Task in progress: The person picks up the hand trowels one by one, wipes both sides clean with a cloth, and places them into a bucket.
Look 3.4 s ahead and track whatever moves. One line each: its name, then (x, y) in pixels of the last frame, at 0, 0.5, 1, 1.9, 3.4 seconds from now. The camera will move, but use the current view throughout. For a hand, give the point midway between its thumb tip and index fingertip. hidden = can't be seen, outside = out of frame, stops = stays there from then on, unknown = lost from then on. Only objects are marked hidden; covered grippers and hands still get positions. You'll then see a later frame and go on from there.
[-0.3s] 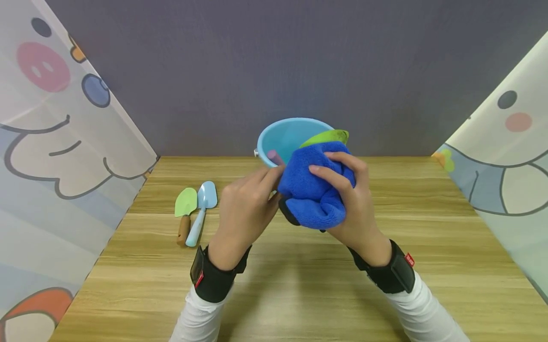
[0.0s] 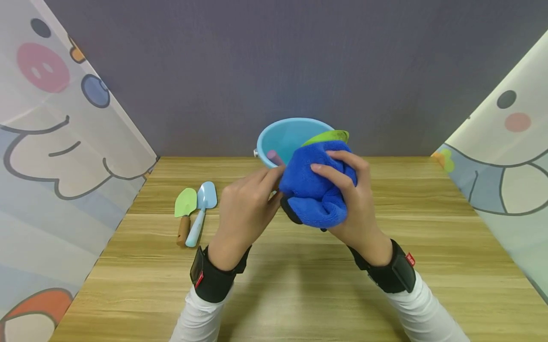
blue cloth with black trim: (314, 186) (320, 182) (327, 177) (354, 159) (371, 154)
green trowel with yellow handle: (319, 139) (327, 136) (290, 179) (308, 171) (294, 145)
left hand: (281, 179) (287, 179) (289, 178) (293, 180) (278, 156)
right hand: (313, 187) (320, 181) (328, 176) (358, 151) (375, 146)

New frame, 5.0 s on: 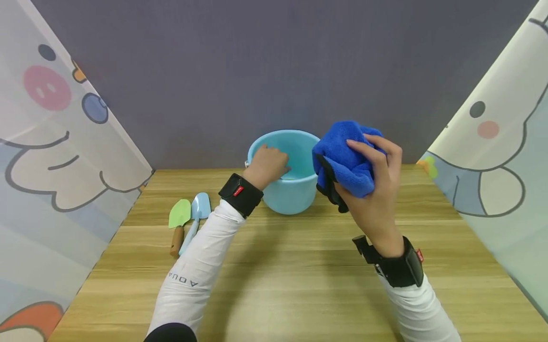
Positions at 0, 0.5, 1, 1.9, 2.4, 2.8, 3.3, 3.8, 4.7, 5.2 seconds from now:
blue cloth with black trim: (343, 161) (340, 162) (342, 162) (333, 163) (333, 163) (332, 164) (330, 165) (326, 168) (294, 189) (288, 196)
light blue trowel: (197, 219) (197, 219) (197, 219) (202, 205) (205, 208) (208, 209) (214, 162) (265, 151) (309, 147) (306, 144)
left hand: (284, 171) (286, 164) (282, 162) (195, 220) (194, 223) (199, 227) (204, 183) (253, 172) (275, 188) (272, 186)
right hand: (346, 157) (341, 159) (343, 158) (334, 161) (334, 161) (333, 162) (332, 163) (325, 170) (290, 193) (279, 200)

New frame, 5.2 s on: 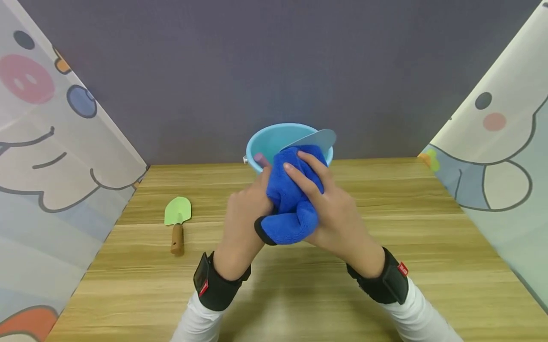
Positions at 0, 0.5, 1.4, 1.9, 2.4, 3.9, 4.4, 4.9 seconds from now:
blue cloth with black trim: (291, 197) (293, 198) (297, 198) (303, 196) (307, 192) (330, 177) stops
light blue trowel: (310, 142) (315, 142) (320, 143) (323, 142) (332, 140) (297, 168) stops
left hand: (273, 186) (279, 190) stops
right hand: (281, 201) (284, 196) (289, 191) (293, 188) (300, 185) (322, 164) stops

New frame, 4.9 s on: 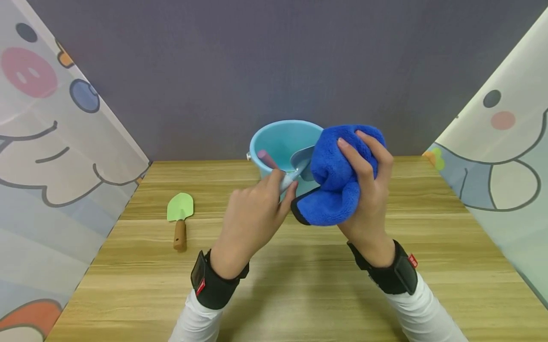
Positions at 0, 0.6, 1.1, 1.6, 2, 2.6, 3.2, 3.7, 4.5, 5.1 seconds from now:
blue cloth with black trim: (338, 175) (346, 172) (355, 167) (370, 164) (395, 162) (345, 189) (301, 202) (303, 202) (307, 202) (309, 201)
light blue trowel: (302, 165) (303, 163) (298, 160) (298, 160) (298, 158) (294, 159) (316, 138) (322, 140) (335, 140) (338, 140)
left hand: (287, 187) (286, 185) (283, 178) (277, 173) (281, 172) (281, 176) (270, 182) (274, 182) stops
right hand: (332, 161) (340, 156) (359, 149) (386, 143) (404, 143) (353, 162) (292, 192) (292, 194) (296, 193) (300, 189)

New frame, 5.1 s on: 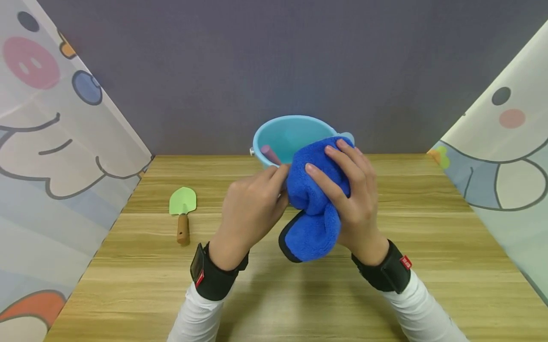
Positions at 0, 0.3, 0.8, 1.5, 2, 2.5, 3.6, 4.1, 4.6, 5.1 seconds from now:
blue cloth with black trim: (314, 199) (315, 198) (316, 197) (323, 192) (339, 172) (347, 169) (385, 154) (376, 191) (305, 207) (309, 206)
light blue trowel: (345, 137) (346, 136) (346, 137) (288, 180) (304, 165) (307, 164) (309, 163) (309, 163) (330, 143) (351, 144)
right hand: (305, 186) (306, 184) (304, 189) (318, 181) (339, 161) (350, 153) (396, 136) (389, 169) (302, 203) (305, 196)

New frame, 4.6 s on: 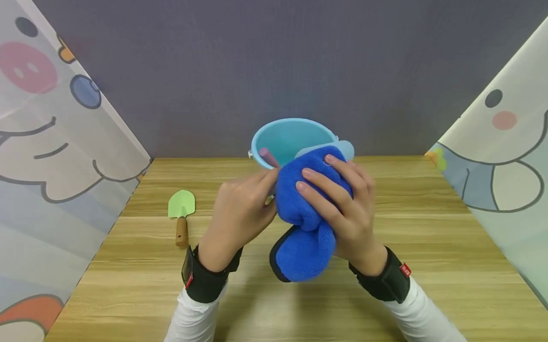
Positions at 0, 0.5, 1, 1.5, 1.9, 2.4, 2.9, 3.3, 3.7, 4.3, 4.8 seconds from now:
blue cloth with black trim: (304, 209) (307, 207) (317, 203) (328, 191) (337, 180) (344, 174) (354, 166) (371, 167) (379, 180) (312, 213) (310, 204)
light blue trowel: (327, 146) (348, 147) (279, 186) (293, 175) (300, 169) (301, 168) (301, 166) (298, 162) (288, 150) (292, 148) (325, 149)
left hand: (279, 182) (276, 186) (284, 182) (286, 183) (282, 181) (282, 179) (282, 177) (278, 172) (270, 160) (274, 162) (286, 179)
right hand: (301, 205) (303, 198) (316, 190) (336, 178) (348, 167) (353, 159) (361, 151) (385, 153) (402, 163) (317, 198) (311, 189)

